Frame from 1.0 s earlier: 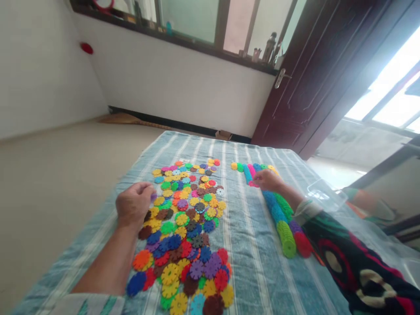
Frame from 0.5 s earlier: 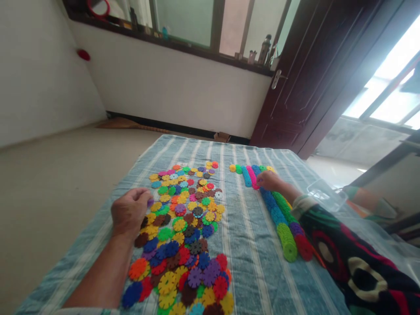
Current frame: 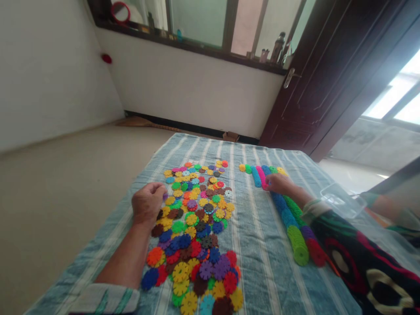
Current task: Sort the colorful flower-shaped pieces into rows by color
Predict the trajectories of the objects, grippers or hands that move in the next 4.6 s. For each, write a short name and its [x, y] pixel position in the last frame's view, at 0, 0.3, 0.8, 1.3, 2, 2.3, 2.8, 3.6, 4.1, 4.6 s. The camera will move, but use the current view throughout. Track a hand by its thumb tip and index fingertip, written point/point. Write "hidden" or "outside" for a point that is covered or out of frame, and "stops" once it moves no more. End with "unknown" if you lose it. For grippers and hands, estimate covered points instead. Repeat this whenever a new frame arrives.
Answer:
pink flower-shaped piece: hidden hidden hidden [203, 197] [204, 198] [203, 199] [213, 187] [267, 188] stops
right hand: [268, 188]/[267, 186] [257, 192]/[257, 192] [203, 213]/[201, 206] [207, 204]/[208, 208] [208, 198]/[207, 198] [208, 199]/[205, 197] [216, 186]/[215, 189] [271, 186]/[269, 189] [269, 190]/[268, 188] unknown

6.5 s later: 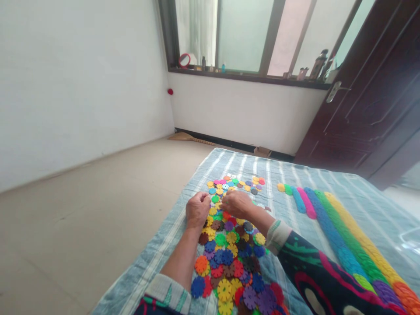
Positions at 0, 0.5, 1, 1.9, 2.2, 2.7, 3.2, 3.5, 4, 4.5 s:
small bunch of pink flower-shaped pieces: hidden hidden [223, 182] [223, 183] [228, 182] [243, 193] [250, 192] stops
right hand: [220, 204]/[224, 207] [215, 183]/[217, 185] [225, 178]/[224, 182] [223, 185]/[223, 183] [228, 182]/[228, 183] [246, 193]/[243, 193] [254, 192]/[249, 192] [253, 193]/[249, 194] stops

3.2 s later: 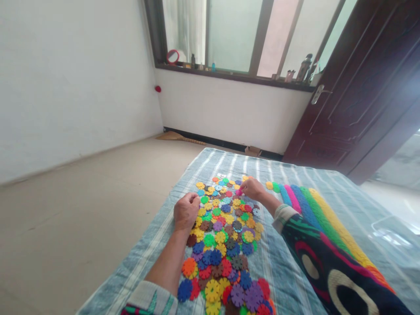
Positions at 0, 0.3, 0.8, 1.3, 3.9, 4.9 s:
small bunch of pink flower-shaped pieces: [240, 192] [239, 193] [239, 192] [239, 193] [297, 210] [301, 215]
right hand: [244, 192]/[239, 192] [243, 193]/[240, 194] [239, 195]/[240, 194] [241, 194]/[240, 193] [298, 210]/[293, 211] [219, 252]/[218, 250]

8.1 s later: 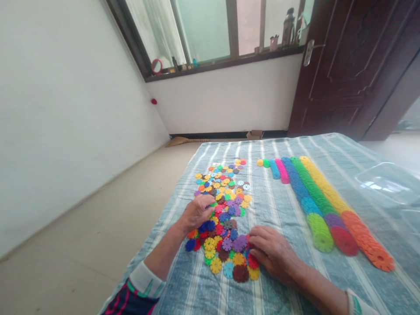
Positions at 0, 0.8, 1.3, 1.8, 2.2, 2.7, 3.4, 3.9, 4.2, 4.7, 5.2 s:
pink flower-shaped piece: hidden [220, 205] [271, 185] [284, 176] [285, 176] [286, 181] stops
left hand: [213, 207]/[217, 206] [218, 207]/[217, 208] [269, 185]/[267, 188] [279, 175]/[281, 176] [278, 178]/[278, 178] [270, 175]/[270, 178] [222, 241]/[224, 242] [225, 242]/[229, 242] [225, 243]/[227, 246] [224, 239]/[225, 232] [224, 239]/[225, 230]
right hand: [252, 248]/[249, 249] [250, 246]/[250, 249] [242, 245]/[247, 244] [238, 241]/[247, 237] [238, 239]/[247, 238] [241, 243]/[247, 242] [255, 240]/[253, 245] [256, 241]/[252, 243] [254, 243]/[253, 245] [243, 288]/[240, 248] [245, 262]/[242, 240]

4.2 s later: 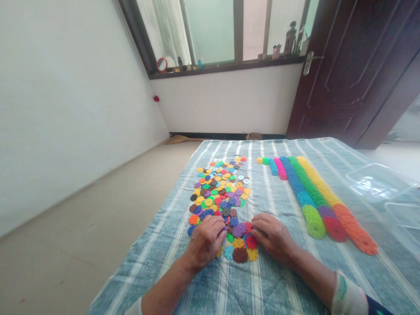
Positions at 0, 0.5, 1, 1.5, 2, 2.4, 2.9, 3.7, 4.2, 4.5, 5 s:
left hand: [224, 228]/[227, 232] [223, 224]/[224, 219] [224, 226]/[225, 218] [222, 228]/[225, 227] [222, 229]/[222, 236] [222, 229]/[224, 233] [223, 231]/[230, 231] [221, 228]/[226, 230] [223, 227]/[225, 231] [223, 226]/[225, 230] [222, 228]/[226, 226]
right hand: [252, 230]/[250, 232] [241, 268]/[239, 233] [242, 247]/[240, 227] [240, 213]/[240, 207] [232, 225]/[230, 216] [233, 232]/[230, 222] [244, 215]/[241, 213] [241, 217]/[235, 216] [247, 211]/[245, 217] [252, 207]/[246, 210] [255, 205]/[251, 206]

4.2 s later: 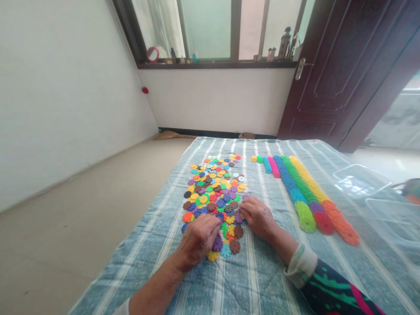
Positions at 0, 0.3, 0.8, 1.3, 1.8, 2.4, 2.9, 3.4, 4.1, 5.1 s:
left hand: [219, 224]/[221, 228] [219, 223]/[221, 227] [218, 225]/[221, 223] [229, 255]/[231, 228] [220, 228]/[224, 218] [221, 224]/[223, 219] [218, 222]/[220, 221] [205, 214]/[208, 214] [206, 218]/[203, 220] [199, 207]/[197, 210]
right hand: [242, 208]/[240, 215] [247, 204]/[241, 207] [250, 202]/[246, 203] [249, 215]/[247, 208] [247, 214]/[245, 209] [247, 212]/[245, 209] [248, 211]/[245, 210] [248, 210]/[247, 212] [248, 210]/[248, 214] [248, 206]/[248, 213]

